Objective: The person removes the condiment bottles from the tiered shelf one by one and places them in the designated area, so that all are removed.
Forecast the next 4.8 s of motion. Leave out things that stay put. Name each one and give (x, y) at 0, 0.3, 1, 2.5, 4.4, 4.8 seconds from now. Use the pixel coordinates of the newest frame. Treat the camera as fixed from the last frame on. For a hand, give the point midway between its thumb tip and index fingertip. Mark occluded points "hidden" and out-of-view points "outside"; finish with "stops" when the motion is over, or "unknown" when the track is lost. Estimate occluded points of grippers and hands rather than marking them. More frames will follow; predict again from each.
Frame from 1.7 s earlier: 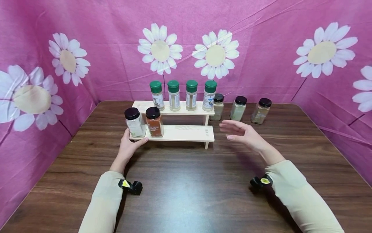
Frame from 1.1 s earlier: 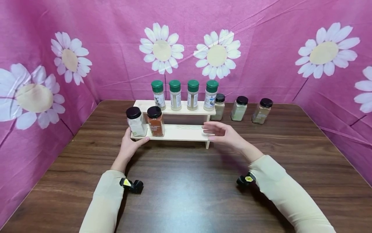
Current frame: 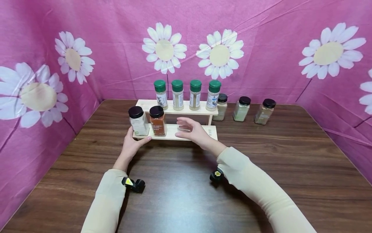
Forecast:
black-lidded jar of red spice: (158, 122) (158, 122) (158, 121) (171, 124) (236, 130) (234, 128)
right hand: (180, 126) (171, 125) (162, 121) (174, 123) (243, 130) (239, 125)

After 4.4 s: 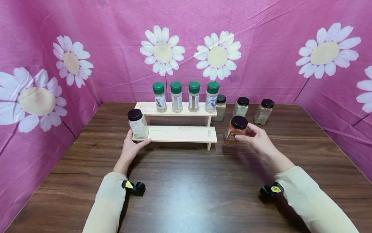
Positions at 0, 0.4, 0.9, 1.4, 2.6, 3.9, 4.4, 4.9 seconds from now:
black-lidded jar of red spice: (235, 131) (233, 128) (227, 124) (223, 122) stops
right hand: (242, 130) (238, 126) (231, 122) (229, 119) (227, 119) (237, 124) (237, 128) (231, 131)

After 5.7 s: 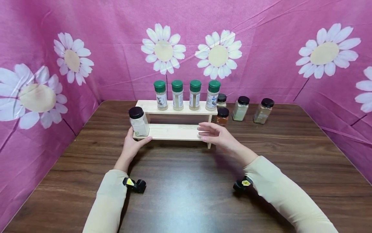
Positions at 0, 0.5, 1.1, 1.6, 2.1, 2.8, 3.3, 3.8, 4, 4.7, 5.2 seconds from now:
black-lidded jar of white powder: (139, 122) (139, 122) (139, 122) (139, 122) (139, 122) (139, 123) (138, 121) (147, 123) (157, 125) (184, 130) (203, 134)
right hand: (204, 131) (183, 129) (160, 125) (147, 121) (140, 120) (140, 120) (139, 118) (150, 121) (159, 122) (188, 128) (209, 132)

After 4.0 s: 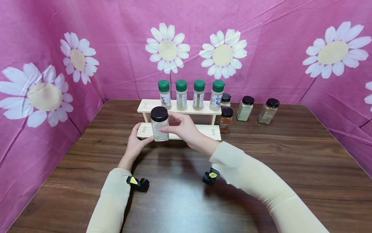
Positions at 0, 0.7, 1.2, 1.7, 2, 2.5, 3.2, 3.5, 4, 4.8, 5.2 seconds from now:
black-lidded jar of white powder: (160, 124) (188, 130) (207, 134) (224, 136) (231, 136) (241, 133) (250, 126) (252, 124) (251, 123) (248, 122) (248, 122)
right hand: (162, 122) (192, 128) (213, 132) (229, 135) (238, 135) (250, 133) (259, 127) (260, 124) (260, 123) stops

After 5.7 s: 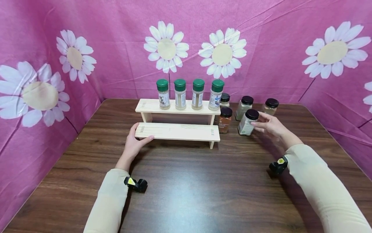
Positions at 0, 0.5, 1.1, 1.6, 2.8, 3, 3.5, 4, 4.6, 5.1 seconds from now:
green-capped shaker bottle with blue and white label: (216, 95) (216, 95) (216, 95) (216, 95) (216, 95) (216, 95) (217, 95) (225, 93) (243, 91) (259, 92)
right hand: (257, 119) (260, 111) (257, 98) (239, 91) (218, 91) (218, 91) (219, 90) (227, 88) (246, 86) (263, 87)

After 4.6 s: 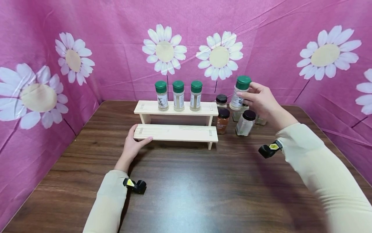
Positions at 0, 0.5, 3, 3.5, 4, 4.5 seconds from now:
green-capped shaker bottle with blue and white label: (240, 93) (255, 93) (271, 126) stops
right hand: (242, 88) (259, 88) (277, 124) (276, 125) (276, 125) (280, 120)

